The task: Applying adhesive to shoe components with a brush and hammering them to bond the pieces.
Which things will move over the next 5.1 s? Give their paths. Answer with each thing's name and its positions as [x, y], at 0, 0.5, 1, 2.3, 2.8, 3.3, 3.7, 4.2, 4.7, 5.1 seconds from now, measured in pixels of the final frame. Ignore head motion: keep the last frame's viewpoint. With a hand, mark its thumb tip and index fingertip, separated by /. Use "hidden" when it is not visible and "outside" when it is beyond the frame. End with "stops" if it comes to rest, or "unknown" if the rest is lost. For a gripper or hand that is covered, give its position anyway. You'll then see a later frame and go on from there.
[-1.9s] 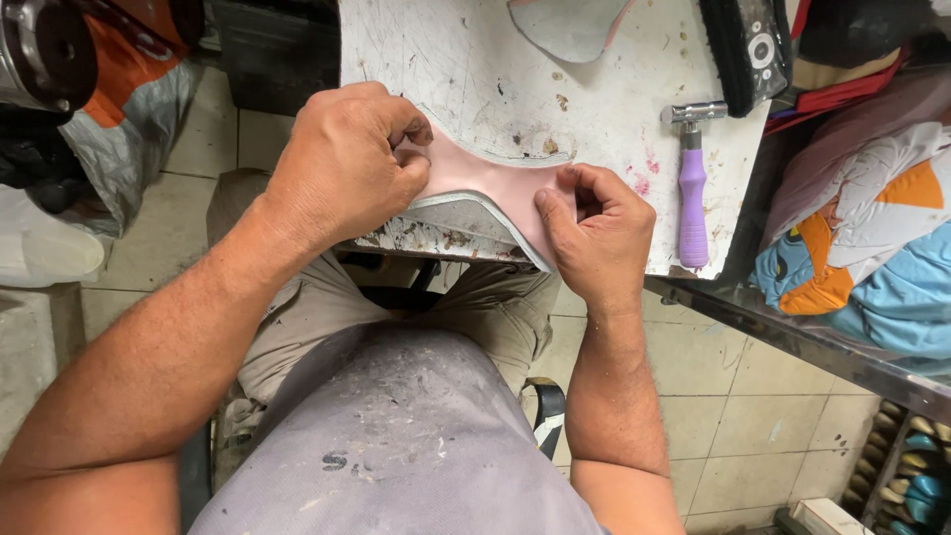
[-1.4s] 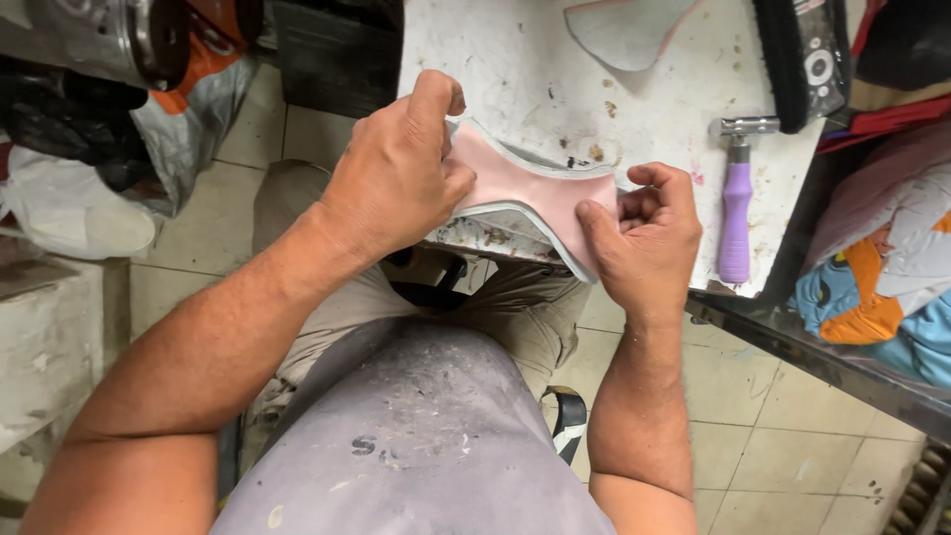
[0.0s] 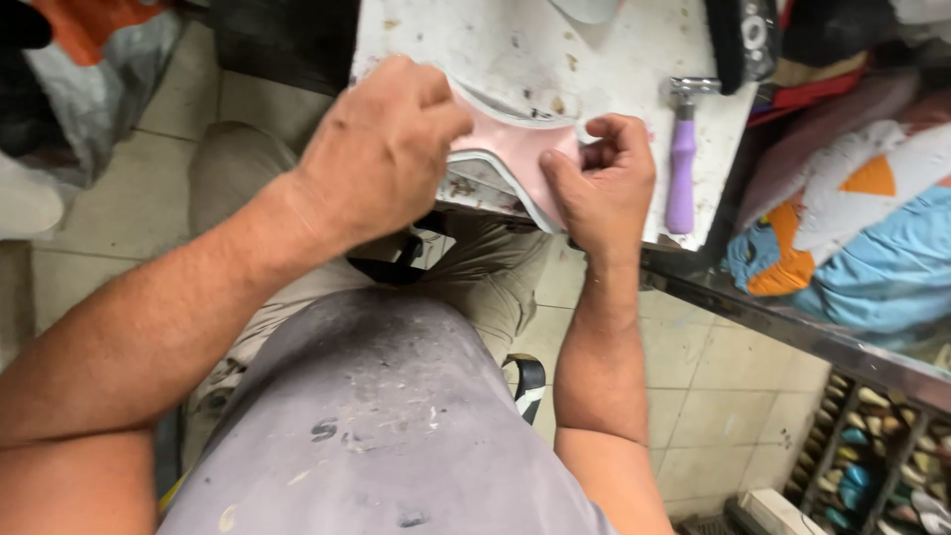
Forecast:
pink shoe upper piece with grey edging: [498, 138] [507, 139] [498, 130] [471, 240] [511, 223] [516, 248] [480, 208] [524, 143] [487, 139] [501, 131]
left hand: [429, 120]/[439, 141] [484, 206]/[511, 159] [439, 200]/[483, 142] [452, 237]/[475, 158] [516, 211]/[506, 88] [473, 218]/[500, 274] [460, 227]/[478, 142] [494, 118]/[498, 111] [477, 219]/[474, 161] [514, 232]/[520, 124]
right hand: [554, 155]/[587, 133] [564, 164]/[604, 129] [520, 220]/[550, 175] [543, 200]/[551, 204] [545, 199]/[571, 157] [579, 265]/[625, 122] [499, 204]/[542, 165] [534, 152]/[575, 114] [614, 188]/[633, 167] [692, 188]/[703, 163]

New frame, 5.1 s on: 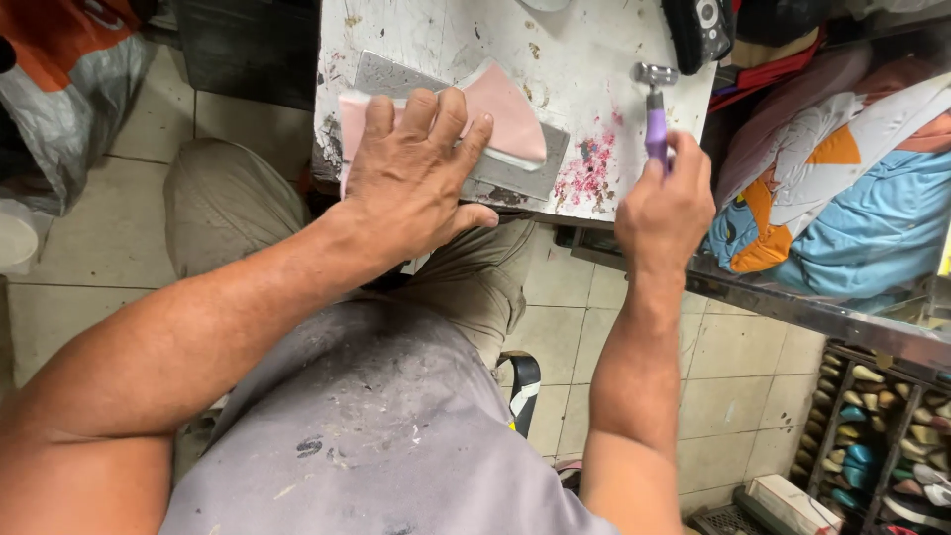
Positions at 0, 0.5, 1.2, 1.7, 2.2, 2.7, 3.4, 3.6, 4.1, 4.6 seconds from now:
small hammer with purple handle: [655, 131] [571, 190] [567, 194] [556, 195] [615, 199] [582, 191] [559, 180] [539, 175] [523, 168] [521, 165]
left hand: [490, 221]/[486, 114] [479, 231]/[497, 118] [464, 230]/[494, 117] [456, 190]/[445, 133] [440, 132]/[450, 141] [450, 138]/[439, 127] [441, 152]/[447, 123] [444, 146]/[449, 118] [439, 157]/[428, 119] [434, 159]/[424, 119]
right hand: [658, 166]/[667, 141] [582, 223]/[580, 186] [583, 222]/[586, 195] [565, 223]/[564, 194] [598, 225]/[606, 196] [573, 221]/[572, 194] [560, 212]/[562, 192] [550, 206]/[550, 183] [532, 200]/[530, 182] [534, 199]/[530, 185]

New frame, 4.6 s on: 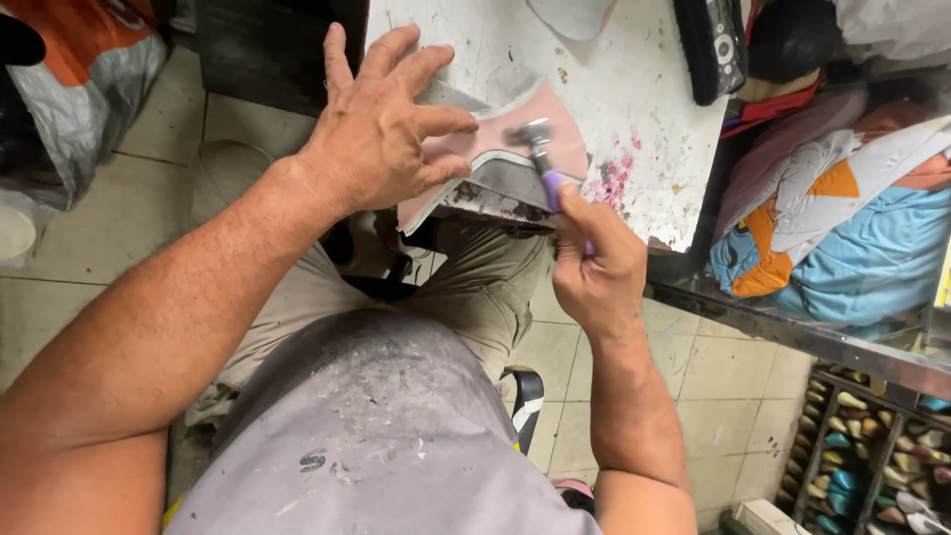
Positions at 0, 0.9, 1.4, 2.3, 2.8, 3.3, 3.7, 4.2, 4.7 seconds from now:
pink shoe upper piece with grey edging: [484, 137] [520, 123] [523, 121] [538, 98] [538, 87] [542, 86] [541, 84] [537, 84] [462, 59]
small hammer with purple handle: [551, 183] [640, 210] [590, 181] [548, 184] [546, 185] [529, 203] [542, 212] [535, 213] [616, 258]
left hand: [465, 173]/[458, 134] [500, 158]/[496, 127] [495, 167]/[503, 120] [490, 160]/[503, 105] [482, 176]/[494, 115] [475, 181]/[498, 109] [455, 206]/[497, 108] [452, 207]/[496, 109] [486, 154]/[468, 151]
right hand: [562, 217]/[560, 202] [633, 235]/[638, 212] [587, 214]/[591, 191] [560, 215]/[561, 193] [551, 221]/[554, 198] [542, 233]/[544, 213] [545, 243]/[546, 229] [538, 246]/[528, 224] [616, 284]/[631, 261]

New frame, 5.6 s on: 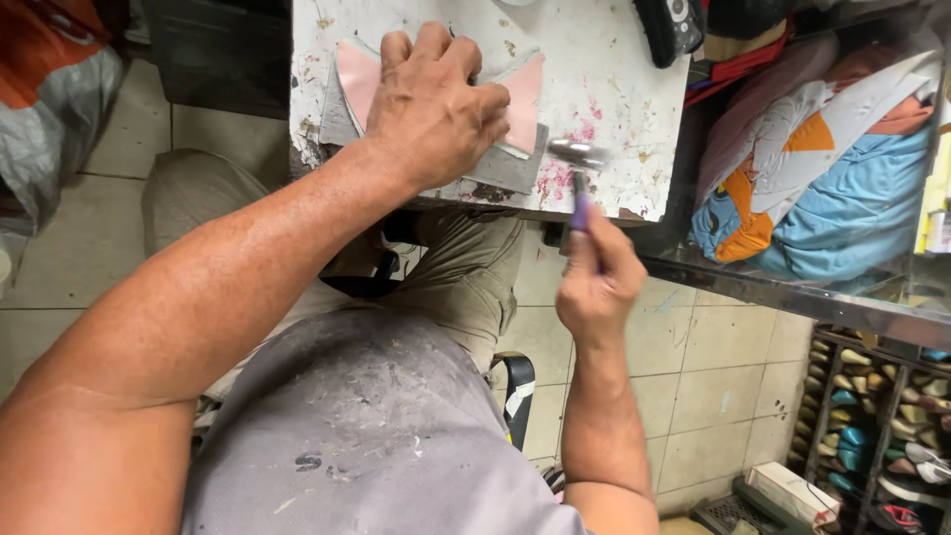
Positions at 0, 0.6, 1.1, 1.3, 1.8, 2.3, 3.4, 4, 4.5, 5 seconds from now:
pink shoe upper piece with grey edging: [453, 107] [447, 109] [474, 112] [469, 115] [467, 121] [455, 119] [450, 124] [492, 108] [497, 103] [501, 106]
small hammer with purple handle: [580, 208] [549, 191] [555, 174] [545, 177] [563, 194] [570, 180] [520, 183] [544, 170] [519, 176] [502, 185]
left hand: [505, 117]/[491, 112] [489, 116]/[477, 118] [456, 133]/[456, 135] [449, 133]/[445, 143] [447, 144]/[444, 139] [432, 147]/[431, 144] [420, 149]/[419, 139] [463, 147]/[458, 120] [449, 149]/[455, 114] [421, 160]/[458, 111]
right hand: [573, 233]/[580, 210] [555, 219]/[557, 194] [555, 208]/[557, 186] [552, 204]/[554, 182] [572, 220]/[576, 198] [561, 213]/[562, 195] [535, 204]/[534, 186] [547, 197]/[550, 173] [529, 205]/[531, 184] [517, 216]/[513, 195]

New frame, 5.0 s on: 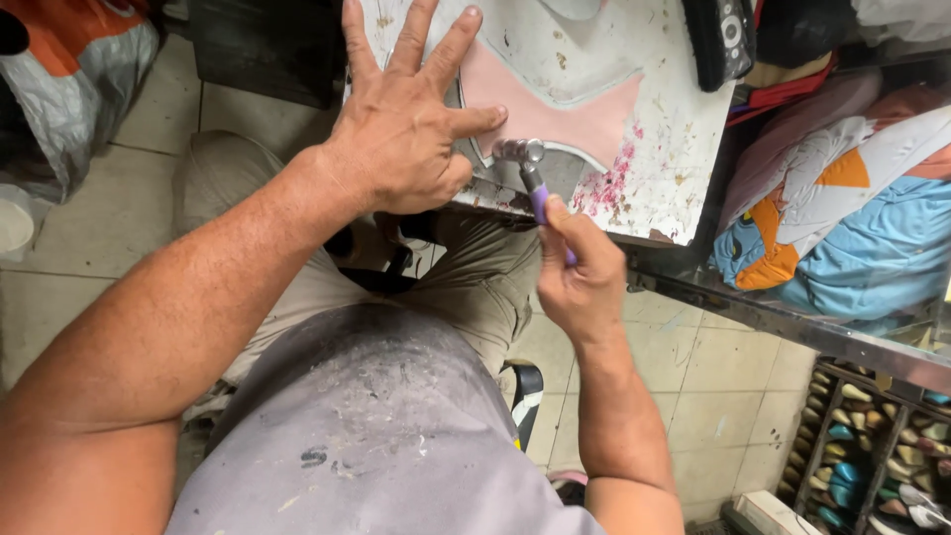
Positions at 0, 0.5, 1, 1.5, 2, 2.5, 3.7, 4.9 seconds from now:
pink shoe upper piece with grey edging: [547, 123] [548, 128] [510, 130] [510, 130] [460, 158] [455, 156] [450, 164] [483, 182]
small hammer with purple handle: [539, 201] [528, 208] [594, 206] [598, 194] [590, 240] [614, 184] [535, 197] [555, 178]
left hand: [462, 170]/[502, 124] [459, 171]/[502, 126] [431, 197]/[468, 148] [457, 204]/[449, 157] [437, 191]/[488, 162] [428, 190]/[475, 175] [431, 160]/[441, 167] [488, 188]/[469, 160]
right hand: [551, 233]/[550, 212] [537, 237]/[534, 216] [584, 235]/[592, 217] [595, 223]/[605, 203] [584, 265]/[590, 240] [604, 218]/[608, 198] [546, 229]/[543, 208] [573, 202]/[575, 184]

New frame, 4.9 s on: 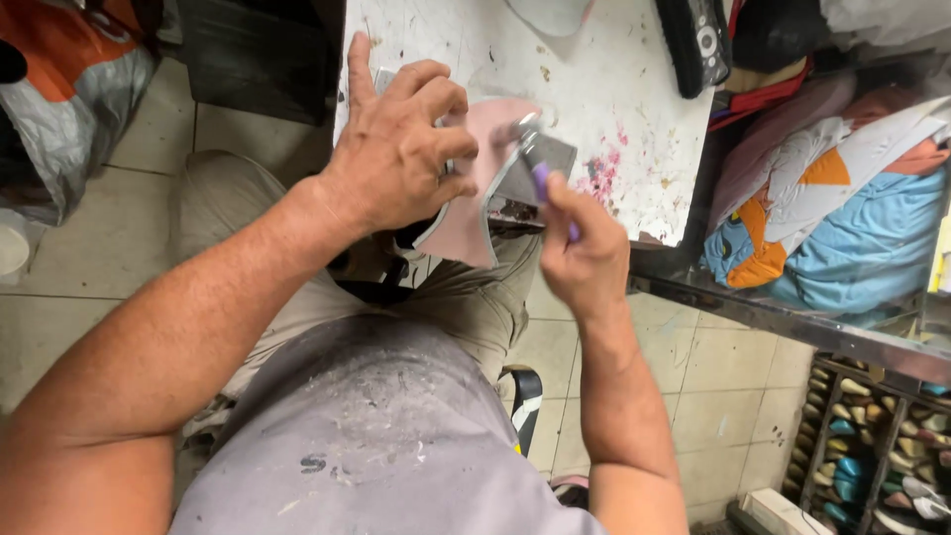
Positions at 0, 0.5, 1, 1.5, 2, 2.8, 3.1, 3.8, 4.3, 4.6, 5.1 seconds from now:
pink shoe upper piece with grey edging: [473, 186] [462, 182] [466, 171] [462, 164] [463, 166] [468, 155] [472, 151] [474, 126] [473, 114] [482, 104] [424, 130]
small hammer with purple handle: [542, 180] [591, 204] [601, 200] [595, 198] [597, 197] [585, 190] [554, 189] [547, 191] [549, 204] [576, 204] [597, 183]
left hand: [477, 192]/[457, 166] [471, 172]/[460, 167] [478, 159]/[479, 146] [485, 150]/[488, 136] [490, 147]/[488, 135] [499, 136]/[496, 126] [495, 118]/[493, 118] [483, 83]/[476, 86] [458, 73]/[470, 68] [482, 170]/[476, 165] [457, 245]/[480, 165]
right hand: [561, 202]/[561, 184] [583, 228]/[587, 204] [590, 232]/[597, 217] [584, 224]/[588, 209] [584, 224]/[587, 209] [570, 223]/[574, 201] [555, 212]/[555, 196] [543, 215]/[543, 197] [550, 230]/[551, 213] [576, 228]/[584, 209] [584, 214]/[589, 194]

